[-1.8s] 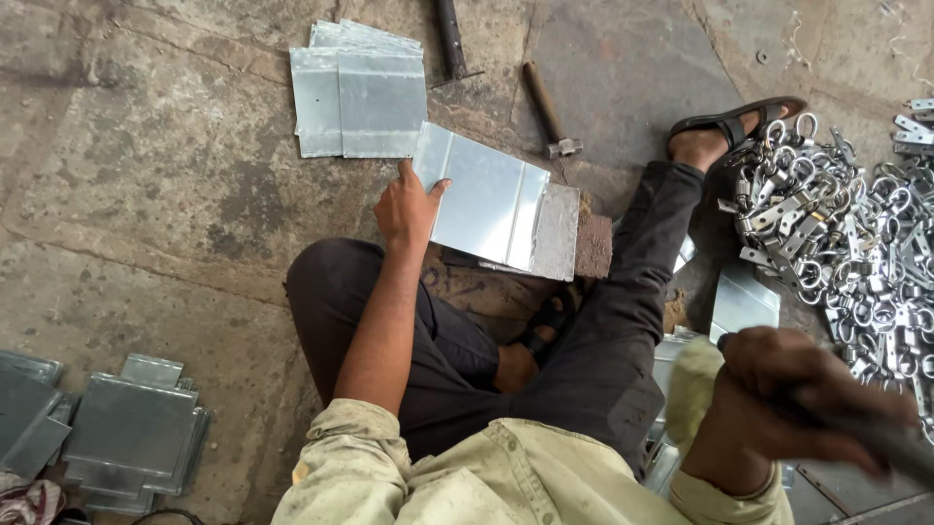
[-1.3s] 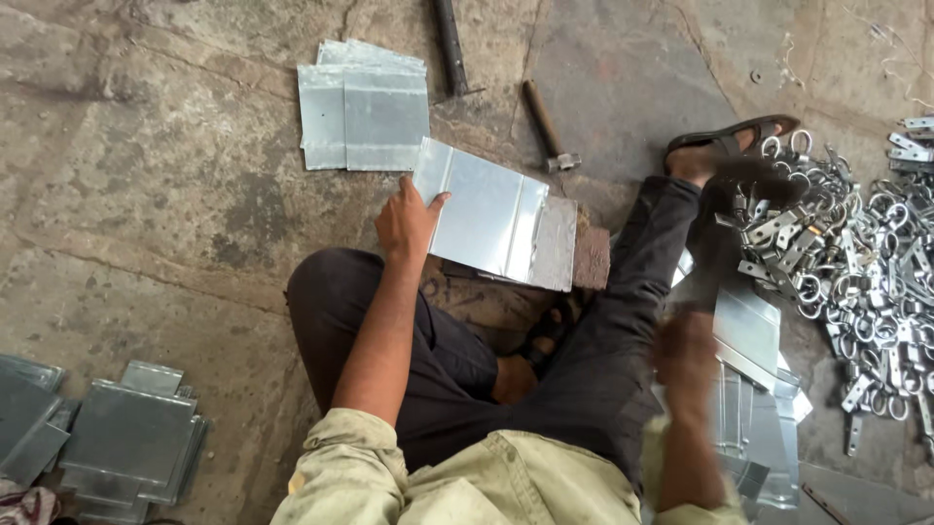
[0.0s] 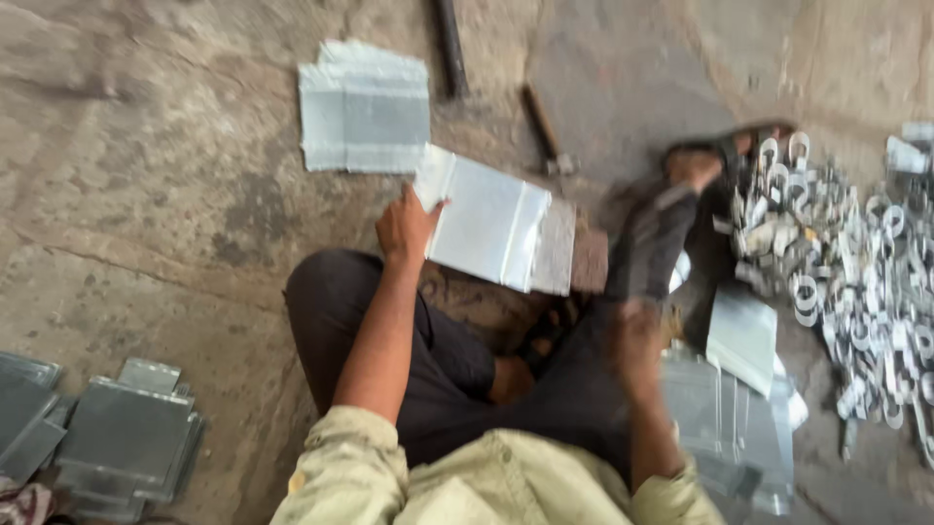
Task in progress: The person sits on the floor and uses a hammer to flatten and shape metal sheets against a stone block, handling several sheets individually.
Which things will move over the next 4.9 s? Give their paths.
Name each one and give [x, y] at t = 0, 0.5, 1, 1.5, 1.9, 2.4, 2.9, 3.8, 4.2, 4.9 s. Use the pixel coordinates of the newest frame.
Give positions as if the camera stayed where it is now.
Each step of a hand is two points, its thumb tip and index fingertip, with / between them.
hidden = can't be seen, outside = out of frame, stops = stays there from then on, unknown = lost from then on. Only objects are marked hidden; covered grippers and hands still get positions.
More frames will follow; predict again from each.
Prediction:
metal-handled hammer: [639, 260] [595, 274] [863, 304] [713, 215] [587, 245] [633, 245] [725, 267] [630, 227] [611, 261] [560, 251]
left hand: [449, 207]/[407, 197] [447, 201]/[404, 190] [447, 212]/[403, 200] [441, 216]/[402, 200] [443, 223]/[401, 196] [446, 230]/[401, 197] [448, 241]/[400, 198] [437, 243]/[388, 196] [443, 244]/[395, 189] [444, 236]/[387, 189]
right hand: [620, 320]/[623, 308] [618, 305]/[612, 294] [777, 280]/[743, 259] [680, 282]/[669, 285] [595, 278]/[595, 278] [609, 277]/[600, 290] [657, 299]/[631, 295] [622, 286]/[607, 299] [590, 297]/[586, 304] [581, 293]/[574, 309]

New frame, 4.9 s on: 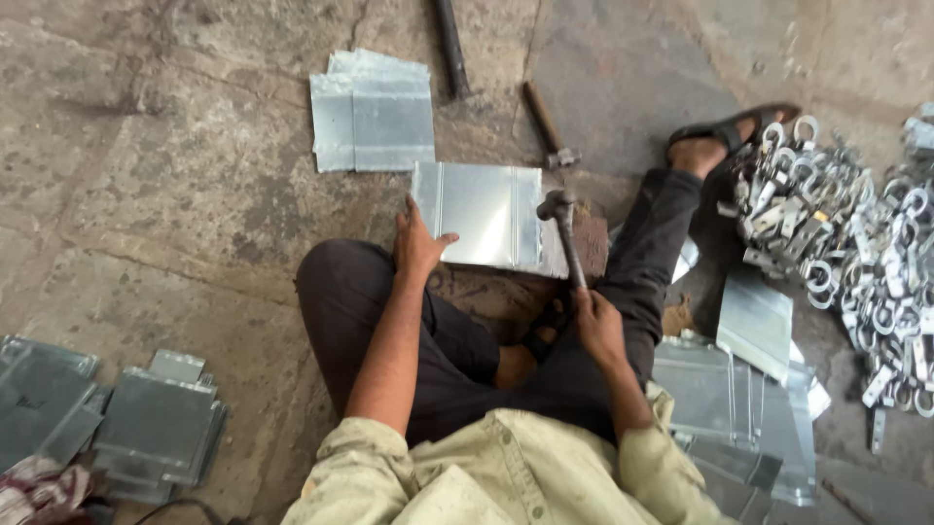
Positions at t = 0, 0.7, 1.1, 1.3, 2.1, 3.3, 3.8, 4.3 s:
creased galvanized metal sheet: [476, 214] [477, 213] [476, 212] [474, 211] [475, 208] [531, 224] [521, 233] [495, 208]
metal-handled hammer: [568, 248] [586, 245] [684, 272] [585, 270] [638, 264] [609, 296] [606, 293] [601, 288]
left hand: [458, 236]/[404, 193] [455, 233]/[405, 190] [455, 236]/[405, 193] [454, 233]/[404, 189] [453, 231]/[403, 189] [514, 272]/[523, 269] [494, 233]/[468, 220] [475, 244]/[457, 251]
right hand: [589, 288]/[583, 304] [601, 289]/[594, 305] [636, 307]/[615, 306] [595, 312]/[587, 325] [639, 320]/[620, 332] [621, 327]/[595, 346] [598, 325]/[591, 345] [588, 326]/[584, 340]

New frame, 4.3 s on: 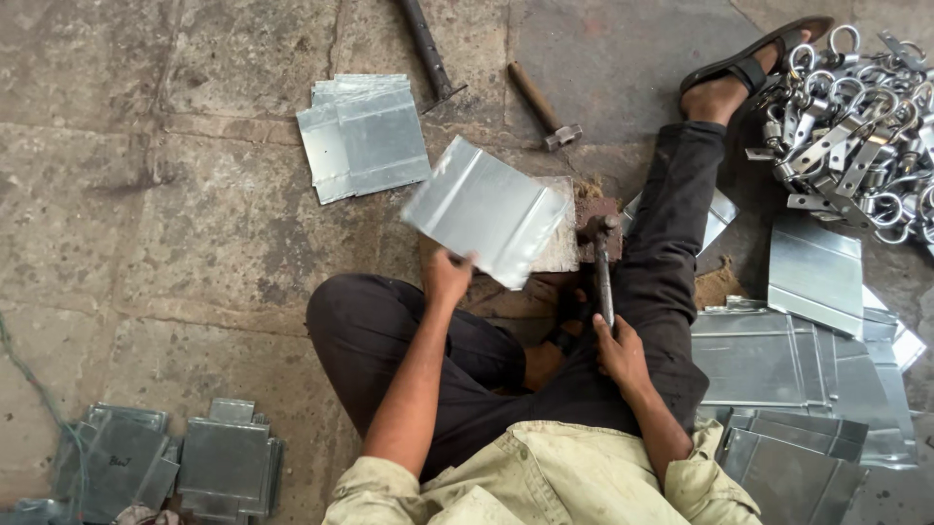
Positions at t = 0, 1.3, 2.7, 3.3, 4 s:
creased galvanized metal sheet: [485, 211] [492, 231] [490, 229] [484, 230] [485, 217]
metal-handled hammer: [604, 274] [596, 215] [579, 249] [585, 273] [582, 289]
left hand: [471, 252]/[456, 261] [461, 238]/[416, 220] [454, 232]/[414, 220] [451, 234]/[414, 225] [450, 226]/[413, 220]
right hand: [596, 316]/[596, 330] [597, 242]/[602, 218] [585, 286]/[592, 265] [597, 309]/[603, 285] [591, 320]/[590, 339]

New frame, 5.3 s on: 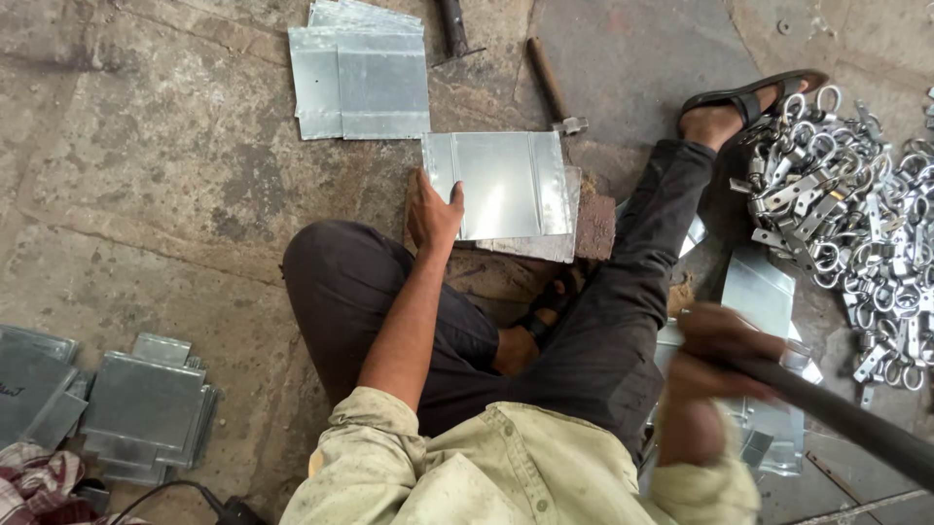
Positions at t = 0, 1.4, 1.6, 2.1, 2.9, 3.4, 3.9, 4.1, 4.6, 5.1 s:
creased galvanized metal sheet: [496, 185] [498, 184] [497, 190] [496, 192] [496, 205] [499, 208] stops
metal-handled hammer: [839, 416] [642, 272] [598, 247] [632, 263] [600, 252] [632, 268] [850, 356] [632, 274] [895, 377] [734, 213]
left hand: [460, 186]/[415, 168] [460, 187]/[417, 167] [459, 187]/[416, 165] [468, 194]/[419, 177] [466, 199]/[419, 176] [469, 200]/[418, 174] [473, 206]/[427, 194] [471, 204]/[424, 192] stops
right hand: [742, 377]/[710, 330] [660, 324]/[645, 304] [612, 299]/[599, 314] [618, 309]/[607, 304] [608, 297]/[603, 317] [639, 304]/[620, 299] [790, 361]/[740, 320] [619, 316]/[607, 304] [822, 365]/[782, 319] [701, 291]/[681, 291]

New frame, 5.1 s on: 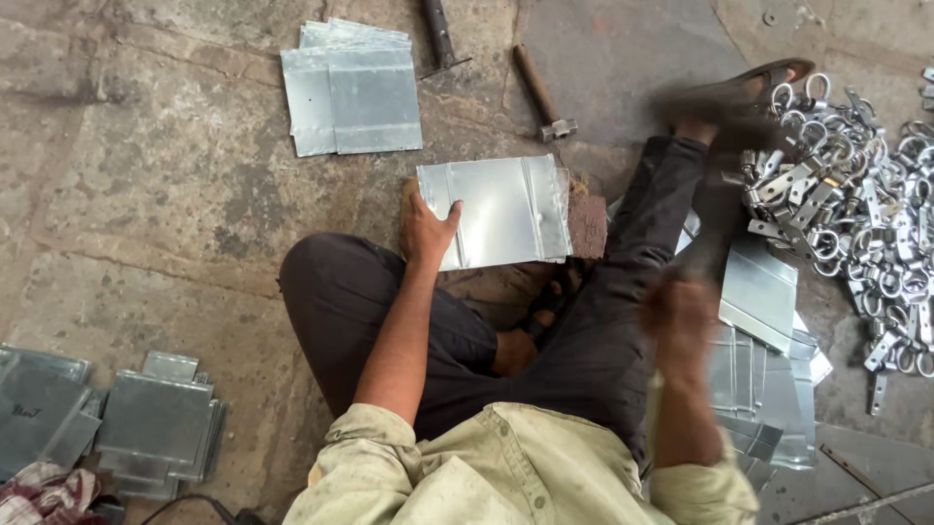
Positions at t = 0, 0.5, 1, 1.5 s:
metal-handled hammer: [715, 204] [564, 241] [714, 302] [853, 291]
right hand: [686, 282]/[668, 282] [581, 284]/[576, 294] [656, 300]/[646, 285] [784, 306]/[745, 276]

